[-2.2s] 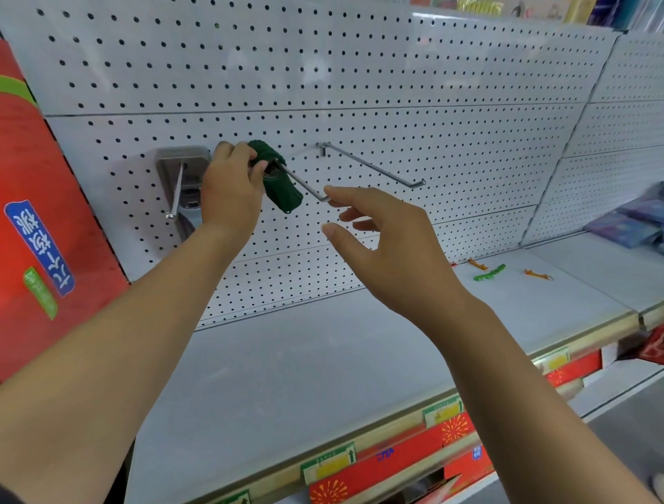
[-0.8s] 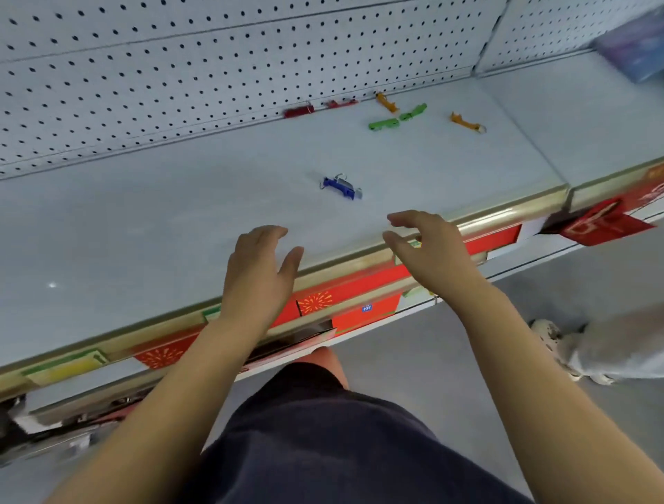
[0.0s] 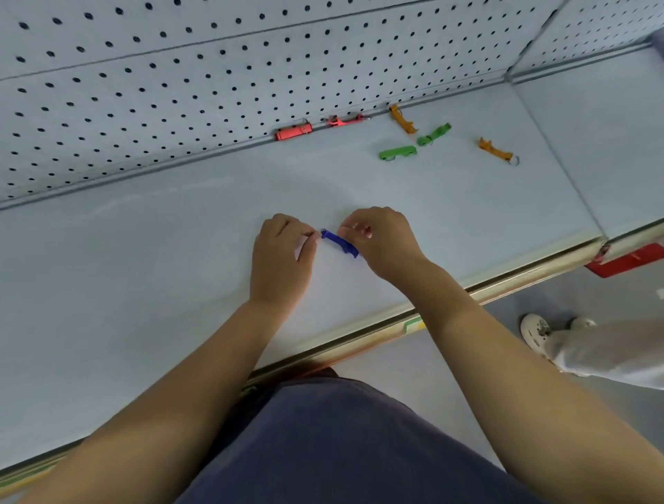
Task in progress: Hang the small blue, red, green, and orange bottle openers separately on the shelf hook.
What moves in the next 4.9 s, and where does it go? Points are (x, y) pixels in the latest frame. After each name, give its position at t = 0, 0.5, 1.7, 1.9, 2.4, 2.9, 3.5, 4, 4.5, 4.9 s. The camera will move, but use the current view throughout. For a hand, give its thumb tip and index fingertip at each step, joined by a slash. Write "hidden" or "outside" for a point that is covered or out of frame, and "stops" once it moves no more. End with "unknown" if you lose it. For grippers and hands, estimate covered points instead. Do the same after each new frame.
small blue bottle opener: (339, 242) (325, 245) outside hidden hidden hidden hidden hidden outside outside
small silver bottle opener: (361, 244) (370, 248) outside outside hidden hidden hidden hidden hidden hidden
left hand: (309, 235)/(309, 240) (308, 246)/(309, 245) outside unknown
right hand: (347, 230)/(344, 235) (377, 235)/(370, 226) outside unknown

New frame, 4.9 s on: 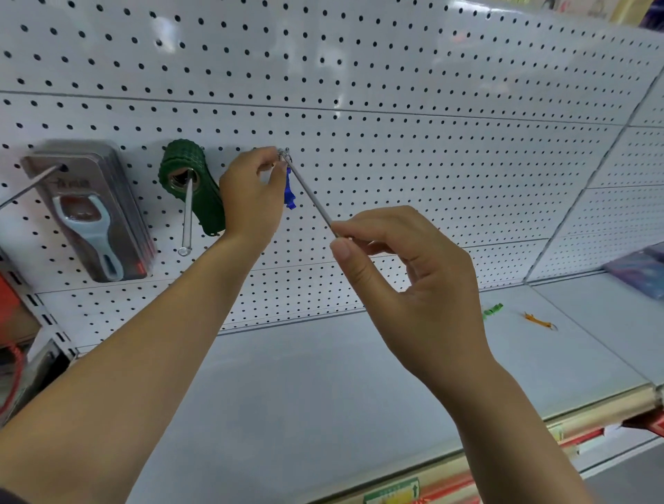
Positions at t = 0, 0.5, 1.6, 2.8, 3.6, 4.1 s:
small red bottle opener: (403, 302) (403, 302) (410, 301) (438, 299) (362, 322) (355, 286)
small red bottle opener: (435, 297) (435, 297) (435, 297) (480, 286) (403, 295) (400, 290)
left hand: (282, 164)/(282, 156) (310, 283)/(297, 258) (420, 302)/(408, 301) (434, 282)/(438, 283) (359, 277)/(363, 279) (345, 235)/(348, 244)
right hand: (342, 243)/(338, 227) (390, 306)/(395, 280) (458, 299)/(452, 295) (475, 275)/(477, 279) (398, 261)/(409, 248) (393, 248)/(404, 232)

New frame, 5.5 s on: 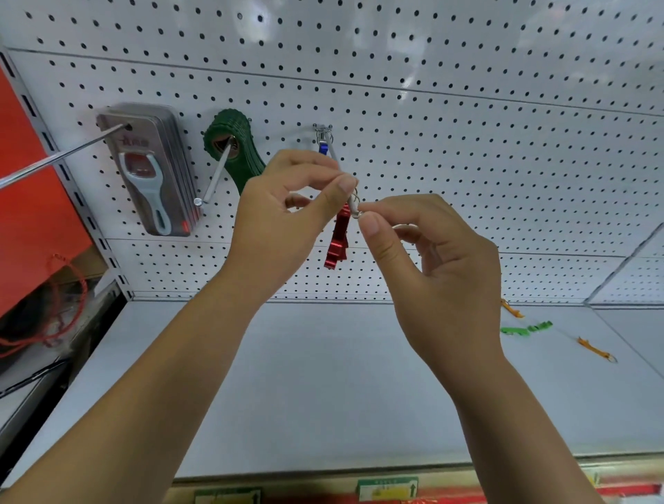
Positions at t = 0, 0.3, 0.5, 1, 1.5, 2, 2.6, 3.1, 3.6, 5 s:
small red bottle opener: (336, 239) (332, 209) (328, 191) (323, 176) (323, 176) (321, 170) stops
small red bottle opener: (343, 239) (336, 204) (333, 189) (327, 172) stops
small light green bottle opener: (515, 331) (515, 331) (515, 331) (515, 331) (515, 331) (515, 331) (515, 331) (515, 331) (514, 331) (513, 364)
small light green bottle opener: (539, 326) (539, 326) (539, 326) (539, 326) (539, 326) (539, 326) (539, 326) (539, 326) (532, 328) (522, 349)
left hand: (347, 183)/(354, 183) (339, 158)/(342, 160) (335, 143)/(336, 148) (332, 128)/(334, 138) (327, 131)/(328, 139) (319, 130)/(318, 134) (385, 326)/(365, 308) (525, 357)/(508, 338) (514, 336)/(502, 323) (503, 345)/(506, 346)
right hand: (368, 218)/(361, 219) (365, 219)/(357, 218) (364, 217)/(356, 215) (364, 220)/(357, 217) (368, 225)/(358, 211) (385, 229)/(375, 205) (457, 317)/(452, 296) (565, 342)/(557, 330) (537, 330)/(530, 322) (540, 344)/(532, 330)

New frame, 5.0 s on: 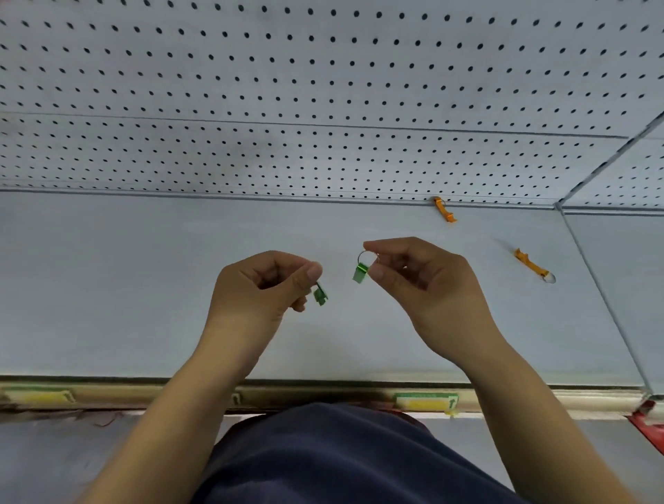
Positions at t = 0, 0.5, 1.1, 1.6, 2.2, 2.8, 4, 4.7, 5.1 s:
small light green bottle opener: (320, 294) (80, 305) outside hidden outside outside outside outside hidden
small light green bottle opener: (360, 272) (161, 292) outside outside outside outside outside outside outside
left hand: (315, 267)/(317, 270) (64, 315)/(81, 267) outside unknown
right hand: (373, 268)/(365, 249) (171, 279)/(155, 259) outside unknown

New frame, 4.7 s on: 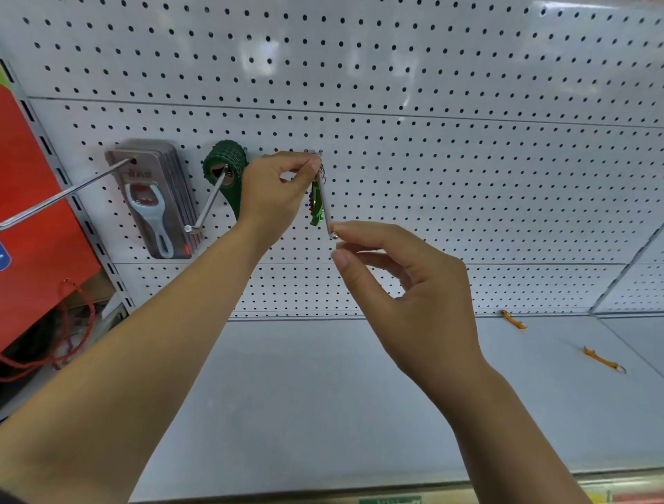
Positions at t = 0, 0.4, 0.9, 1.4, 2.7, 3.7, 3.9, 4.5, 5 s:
small orange bottle opener: (514, 320) (514, 320) (514, 320) (514, 320) (530, 347) (547, 360) (518, 363) (386, 384) (346, 377)
small orange bottle opener: (601, 358) (601, 358) (601, 358) hidden (595, 356) (553, 367) (532, 367) (401, 393) (359, 386)
left hand: (315, 163)/(318, 160) (309, 178)/(312, 162) (345, 300)/(330, 277) (486, 347)/(465, 330) (528, 349)/(527, 346) (542, 369)/(529, 356) (518, 369)/(508, 358) (381, 389)/(378, 380) (335, 387)/(324, 377)
right hand: (344, 257)/(340, 231) (371, 256)/(370, 222) (436, 309)/(432, 288) (579, 366)/(575, 350) (610, 363)/(608, 357) (557, 364)/(547, 361) (538, 354)/(527, 359) (407, 377)/(399, 379) (373, 368)/(363, 371)

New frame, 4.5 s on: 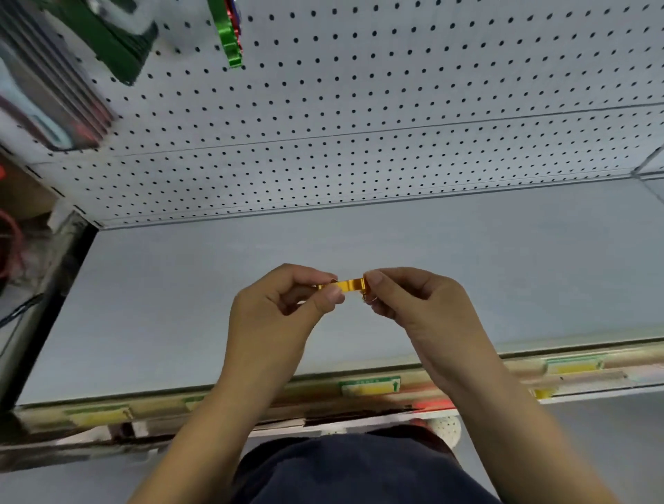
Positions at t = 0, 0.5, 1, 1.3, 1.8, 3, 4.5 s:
small orange bottle opener: (348, 285) (289, 283) (196, 222) (123, 195) (38, 219) (165, 116) (209, 43)
small orange bottle opener: (365, 294) (165, 318) (67, 216) hidden hidden hidden outside
left hand: (340, 292)/(335, 282) (272, 296)/(262, 284) (170, 202)/(164, 167) (89, 137)/(72, 96) (8, 108)/outside (146, 6)/outside outside
right hand: (375, 275)/(367, 277) (325, 269)/(313, 274) (326, 214)/(315, 198) (260, 143)/(243, 110) outside (89, 35)/(85, 7) (116, 40)/(120, 24)

